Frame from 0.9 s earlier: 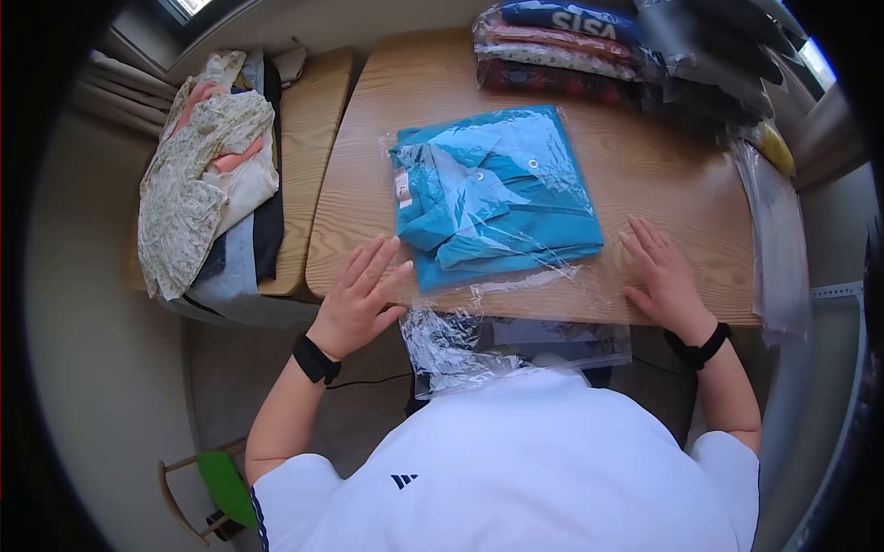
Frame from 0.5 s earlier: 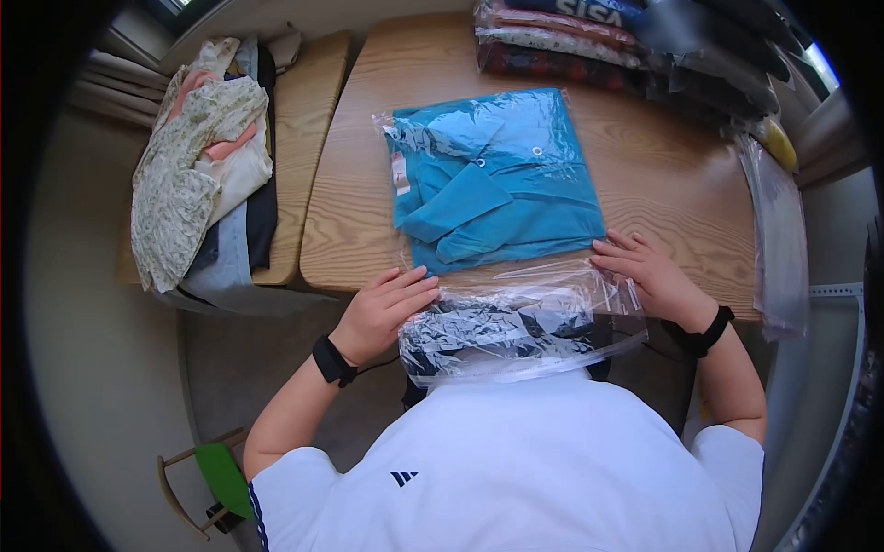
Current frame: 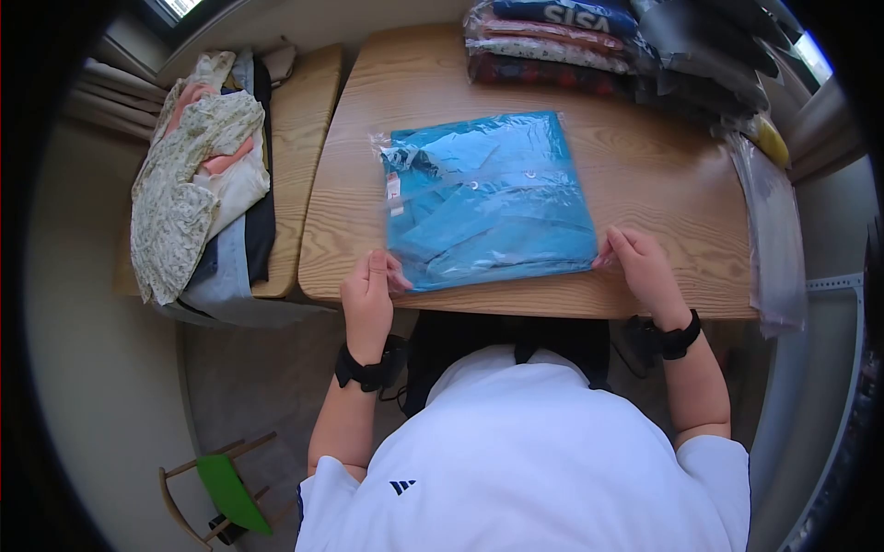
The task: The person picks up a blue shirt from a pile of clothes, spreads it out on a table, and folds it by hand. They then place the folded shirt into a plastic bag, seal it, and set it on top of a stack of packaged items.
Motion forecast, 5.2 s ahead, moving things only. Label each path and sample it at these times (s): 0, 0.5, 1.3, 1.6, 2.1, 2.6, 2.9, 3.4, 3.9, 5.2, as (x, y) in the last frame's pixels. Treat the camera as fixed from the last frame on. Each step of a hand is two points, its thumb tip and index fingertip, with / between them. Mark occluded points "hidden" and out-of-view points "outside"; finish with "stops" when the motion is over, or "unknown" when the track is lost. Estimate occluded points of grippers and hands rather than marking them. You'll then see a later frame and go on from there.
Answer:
folded blue shirt in a clear plastic bag: (486, 201) (488, 201) (482, 196) (480, 196) (483, 197) (486, 197) (485, 198) (485, 193) (486, 194) (502, 222)
left hand: (381, 252)/(401, 272) (383, 234)/(391, 260) (462, 259)/(468, 194) (465, 263)/(469, 202) unknown
right hand: (611, 230)/(601, 255) (603, 221)/(606, 202) (500, 233)/(498, 186) (501, 239)/(499, 192) unknown

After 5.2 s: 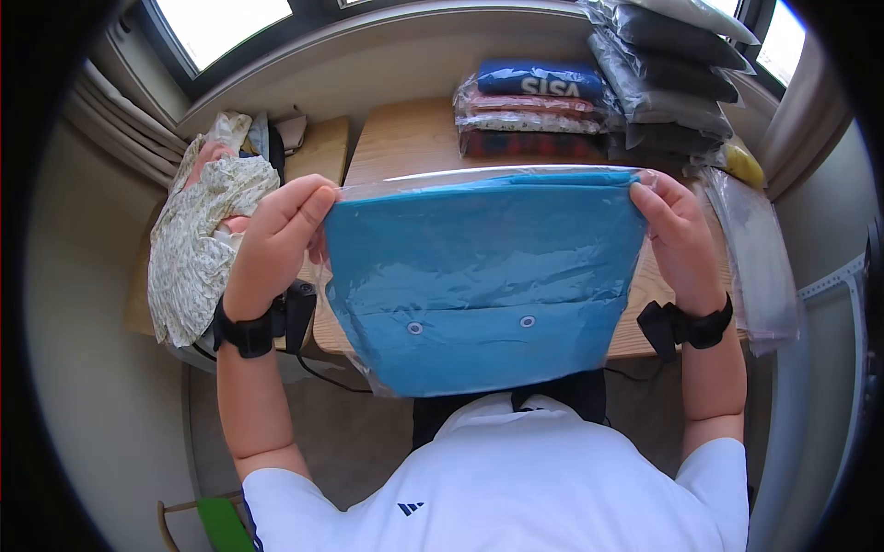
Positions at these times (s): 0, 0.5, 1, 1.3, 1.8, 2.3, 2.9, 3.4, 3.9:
folded blue shirt in a clear plastic bag: (481, 280) (496, 297) (495, 302) (495, 300) (517, 287) (539, 287) (530, 282) (526, 140) (530, 74)
left hand: (334, 194)/(348, 212) (389, 224)/(401, 237) (396, 228)/(405, 238) (402, 235)/(407, 241) (413, 251)/(415, 260) (468, 257)/(478, 260) (447, 286)/(464, 281) (365, 199)/(421, 191) (333, 302)/(361, 301)
right hand: (635, 190)/(622, 195) (577, 229)/(572, 238) (568, 236)/(569, 252) (568, 256)/(564, 255) (608, 255)/(612, 246) (560, 393)/(544, 377) (602, 288)/(564, 261) (609, 138)/(571, 106) (530, 78)/(527, 84)

